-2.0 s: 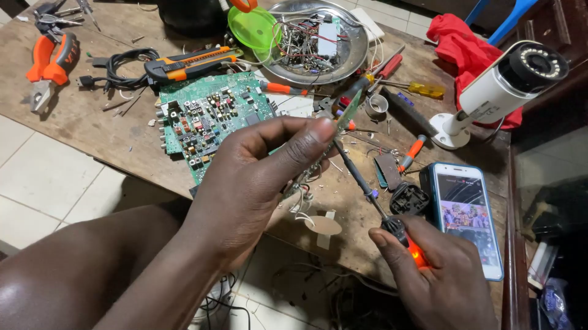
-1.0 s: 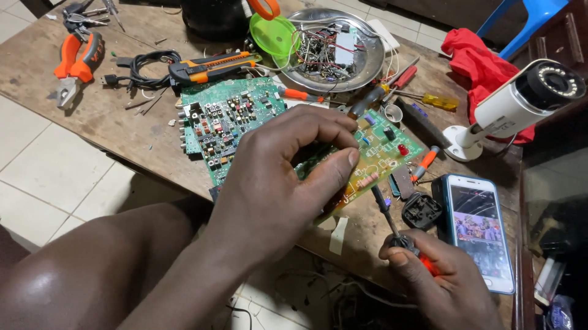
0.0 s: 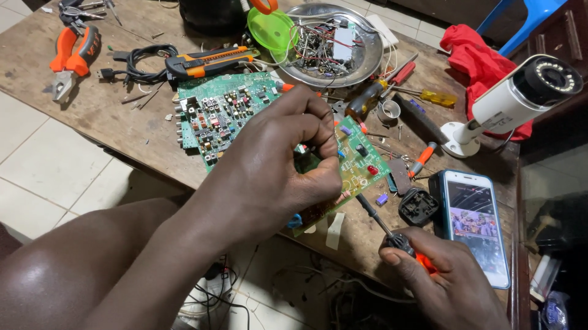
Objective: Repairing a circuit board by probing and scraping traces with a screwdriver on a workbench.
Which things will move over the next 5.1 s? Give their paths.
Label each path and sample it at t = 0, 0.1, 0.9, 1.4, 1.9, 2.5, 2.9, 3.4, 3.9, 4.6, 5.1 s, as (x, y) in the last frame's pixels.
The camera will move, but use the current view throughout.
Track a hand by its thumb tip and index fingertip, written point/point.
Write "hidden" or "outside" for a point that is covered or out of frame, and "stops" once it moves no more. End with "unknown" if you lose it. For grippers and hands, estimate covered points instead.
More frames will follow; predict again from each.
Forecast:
small green circuit board: (345, 174) (347, 172) (354, 167) (346, 167) (351, 169) (381, 208) (377, 209) (380, 206) (390, 206) (331, 149) (333, 140)
soldering iron with glowing orange handle: (394, 241) (395, 240) (398, 236) (394, 235) (402, 228) (438, 209) (432, 217) (436, 211) (450, 207) (398, 224) (395, 225)
left hand: (332, 166)/(321, 169) (335, 164)/(325, 165) (339, 154)/(340, 151) (333, 154)/(334, 154) (331, 143)/(327, 155) (376, 204)/(372, 202) (369, 204)/(362, 202) (368, 201)/(363, 205) (420, 234)/(396, 187) (328, 131)/(326, 117) (334, 145)/(340, 124)
right hand: (385, 250)/(407, 274) (386, 249)/(407, 272) (389, 245)/(408, 272) (381, 245)/(403, 264) (388, 234)/(403, 269) (389, 228)/(400, 228) (381, 234)/(399, 228) (386, 230)/(400, 226) (412, 225)/(408, 215) (391, 232)/(386, 256) (388, 235)/(379, 222)

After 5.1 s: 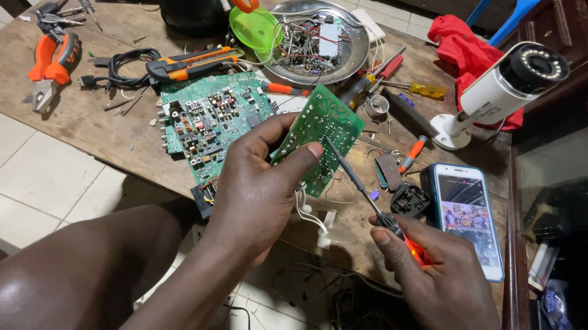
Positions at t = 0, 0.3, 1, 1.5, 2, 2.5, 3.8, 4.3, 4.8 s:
soldering iron with glowing orange handle: (387, 223) (388, 220) (381, 224) (375, 230) (381, 225) (381, 223) (383, 222) (381, 224) (377, 225)
left hand: (318, 145)/(324, 123) (320, 143)/(325, 124) (317, 150)/(316, 119) (316, 152)/(317, 116) (316, 144)/(319, 113) (314, 148)/(320, 118) (313, 147)/(313, 115) (314, 148)/(312, 112) (315, 153)/(313, 109)
right hand: (380, 233)/(372, 220) (381, 232)/(372, 224) (372, 238)/(374, 213) (363, 241)/(372, 278) (370, 236)/(359, 231) (368, 236)/(381, 212) (371, 236)/(373, 217) (367, 236)/(375, 215) (363, 240)/(367, 229)

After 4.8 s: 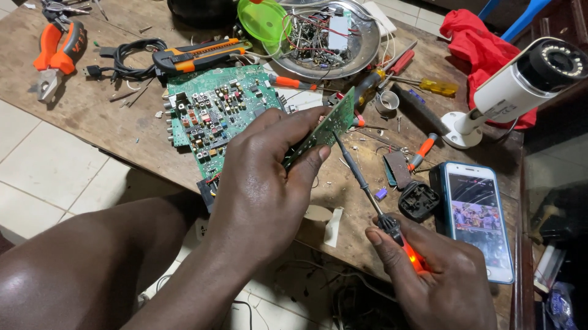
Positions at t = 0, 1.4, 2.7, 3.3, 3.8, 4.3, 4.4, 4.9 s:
small green circuit board: (323, 133) (334, 135) (378, 138) (377, 139) (348, 133) stops
soldering iron with glowing orange handle: (387, 223) (391, 223) (398, 229) (399, 231) (394, 224) (395, 223) stops
left hand: (327, 148)/(325, 103) (329, 156)/(342, 106) (361, 165)/(365, 153) (360, 162)/(362, 166) (348, 148)/(340, 142) (346, 147)/(334, 139) (347, 149)/(335, 140) (348, 152)/(334, 140)
right hand: (372, 238)/(376, 227) (379, 234)/(372, 218) (393, 233)/(374, 237) (393, 240)/(374, 238) (387, 234)/(372, 229) stops

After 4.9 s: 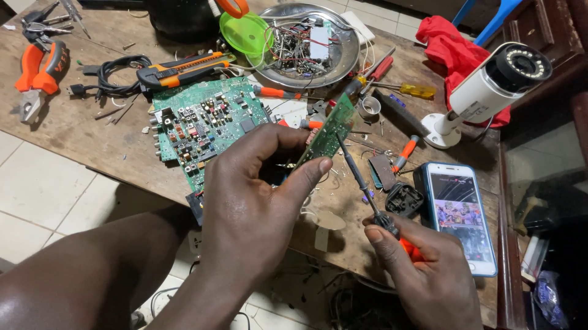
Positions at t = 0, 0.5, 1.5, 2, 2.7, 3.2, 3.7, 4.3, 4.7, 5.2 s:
small green circuit board: (325, 139) (321, 143) (318, 139) (320, 141) (345, 143) (344, 143) (328, 142) (329, 141) (326, 142) (319, 143)
soldering iron with glowing orange handle: (383, 221) (377, 223) (380, 221) (372, 228) (380, 226) (382, 226) stops
left hand: (328, 159)/(314, 148) (323, 163)/(309, 150) (321, 159)/(309, 145) (322, 162)/(308, 151) (335, 166)/(330, 168) (332, 172)/(329, 168) (325, 158)/(312, 154) (325, 158)/(312, 157) (325, 159)/(315, 152) (320, 163)/(303, 151)
right hand: (373, 231)/(361, 238) (364, 235)/(361, 221) (364, 233)/(368, 214) (360, 237)/(364, 269) (371, 234)/(357, 243) (372, 235)/(361, 235) (370, 234)/(357, 229) (373, 233)/(362, 226) (368, 231)/(372, 211) (367, 234)/(377, 214)

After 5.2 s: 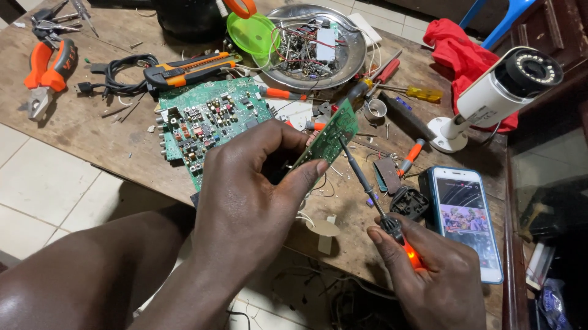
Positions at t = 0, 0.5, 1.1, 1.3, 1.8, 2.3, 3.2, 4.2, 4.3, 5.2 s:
small green circuit board: (327, 143) (330, 144) (329, 145) (329, 144) (332, 144) (325, 144) (326, 144) (323, 148) (324, 147) (332, 158)
left hand: (327, 163)/(310, 152) (327, 161)/(315, 158) (328, 161)/(314, 158) (328, 162)/(316, 155) (328, 160)/(317, 155) (321, 156)/(309, 154) (321, 159)/(308, 155) (322, 163)/(311, 155) (319, 161)/(308, 157) (327, 171)/(325, 164)
right hand: (373, 236)/(382, 216) (373, 241)/(368, 224) (367, 240)/(363, 224) (370, 239)/(383, 213) (373, 240)/(367, 229) (373, 237)/(367, 224) (373, 234)/(373, 224) (370, 241)/(376, 221) (371, 239)/(372, 221) (374, 237)/(365, 229)

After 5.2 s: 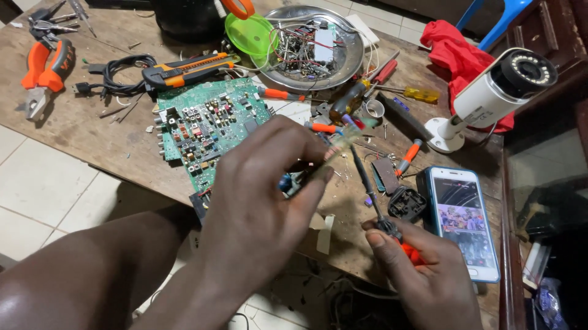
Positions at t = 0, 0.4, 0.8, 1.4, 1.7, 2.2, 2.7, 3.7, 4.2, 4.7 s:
small green circuit board: (331, 158) (351, 157) (357, 160) (351, 176) (349, 176) (349, 172) (357, 159) (347, 170) (341, 173) (328, 199)
soldering iron with glowing orange handle: (386, 226) (391, 233) (392, 235) (391, 237) (391, 237) (395, 236) (398, 236) (393, 240) (392, 242) (393, 245)
left hand: (325, 170)/(323, 163) (327, 192)/(326, 190) (336, 203)/(334, 189) (342, 216)/(337, 185) (351, 207)/(344, 182) (344, 205)/(344, 171) (349, 190)/(367, 142) (334, 154)/(345, 147) (331, 154)/(334, 155) (326, 180)/(326, 180)
right hand: (372, 237)/(363, 229) (382, 240)/(365, 242) (382, 243)/(367, 246) (382, 247)/(361, 228) (383, 248)/(364, 232) (385, 246)/(368, 245) (391, 242)/(369, 246) (386, 245)/(365, 250) (382, 250)/(365, 254) (384, 259)/(371, 253)

